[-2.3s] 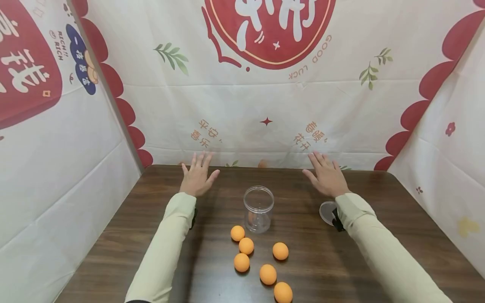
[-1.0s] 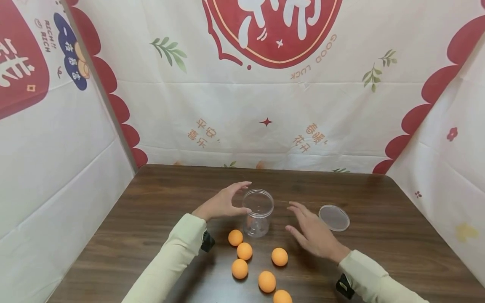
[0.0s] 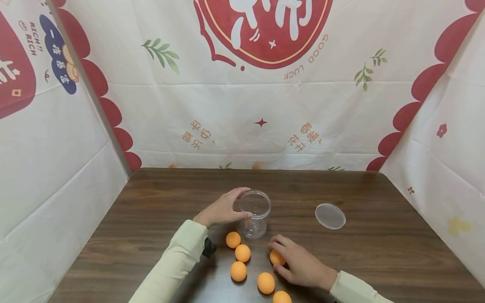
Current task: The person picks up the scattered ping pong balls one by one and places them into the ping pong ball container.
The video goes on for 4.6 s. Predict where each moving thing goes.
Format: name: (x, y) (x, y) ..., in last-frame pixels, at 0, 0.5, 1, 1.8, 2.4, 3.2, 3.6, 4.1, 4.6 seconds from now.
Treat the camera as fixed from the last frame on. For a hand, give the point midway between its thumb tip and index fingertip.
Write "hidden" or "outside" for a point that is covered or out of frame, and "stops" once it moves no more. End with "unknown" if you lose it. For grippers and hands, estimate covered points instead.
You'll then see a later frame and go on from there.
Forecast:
orange ping pong ball: (277, 258) (277, 249) (282, 224) (261, 204) (261, 206) (254, 230) stops
right hand: (277, 258) (278, 251) (282, 225) (262, 204) (262, 206) (261, 207) (261, 207) (266, 216) (268, 247)

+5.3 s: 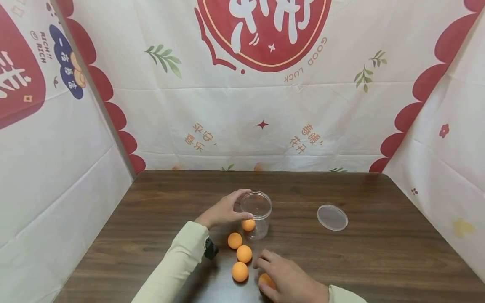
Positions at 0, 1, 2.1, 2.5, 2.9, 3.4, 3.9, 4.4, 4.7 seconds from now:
orange ping pong ball: (266, 282) (265, 268) (264, 198) (262, 202) (263, 205) (259, 217) stops
right hand: (263, 276) (264, 269) (263, 200) (261, 203) (261, 205) (261, 207) (262, 207) (270, 218) (272, 231)

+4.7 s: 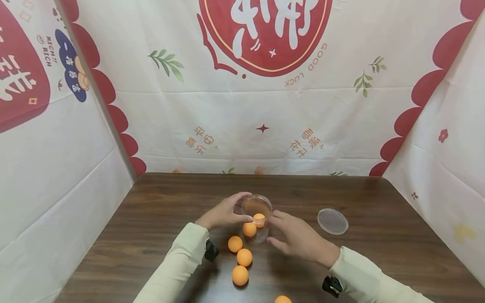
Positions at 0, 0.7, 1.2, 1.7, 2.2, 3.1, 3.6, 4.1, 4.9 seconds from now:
orange ping pong ball: (283, 300) (283, 300) outside (284, 298) (281, 254) (267, 206) (263, 206) (262, 209) (261, 227)
right hand: (272, 234) (284, 296) outside outside (281, 256) (268, 209) (264, 207) (263, 211) (262, 211)

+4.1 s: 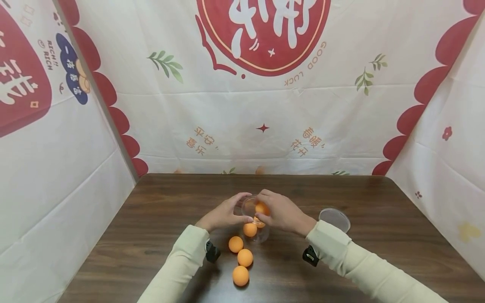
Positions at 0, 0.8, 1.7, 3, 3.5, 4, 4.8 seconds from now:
orange ping pong ball: (262, 210) (262, 228) stops
left hand: (260, 207) (260, 206) (260, 207) (248, 209) (246, 231) (250, 241) (247, 245)
right hand: (263, 211) (262, 211) (271, 207) stops

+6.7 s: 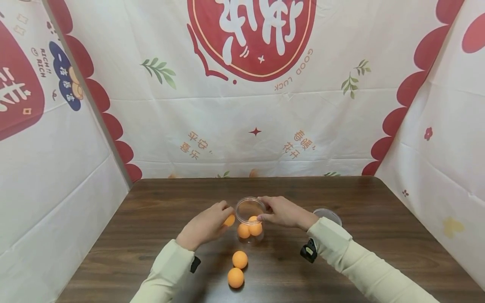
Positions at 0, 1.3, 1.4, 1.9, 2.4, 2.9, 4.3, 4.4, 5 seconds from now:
orange ping pong ball: (228, 220) (245, 206) (245, 206) (245, 211) (246, 216) stops
left hand: (238, 222) (256, 208) (256, 209) (255, 210) (253, 210) (247, 208) (239, 222) (240, 223) (247, 237)

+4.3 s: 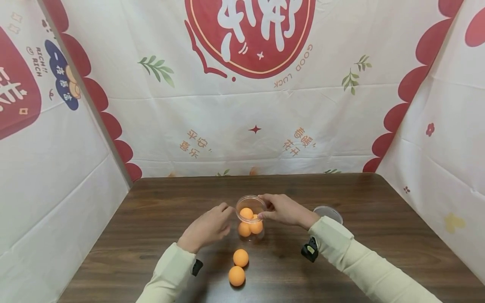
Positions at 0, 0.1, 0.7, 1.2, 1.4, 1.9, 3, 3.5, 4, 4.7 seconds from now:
orange ping pong ball: (241, 258) (241, 258) (241, 258) (241, 258) (241, 258) (242, 258) (236, 247) (230, 238) (226, 230) (225, 216)
left hand: (240, 220) (240, 222) (247, 236) (251, 247) (252, 251) (256, 258) (249, 251) (244, 240) (240, 231) (237, 217)

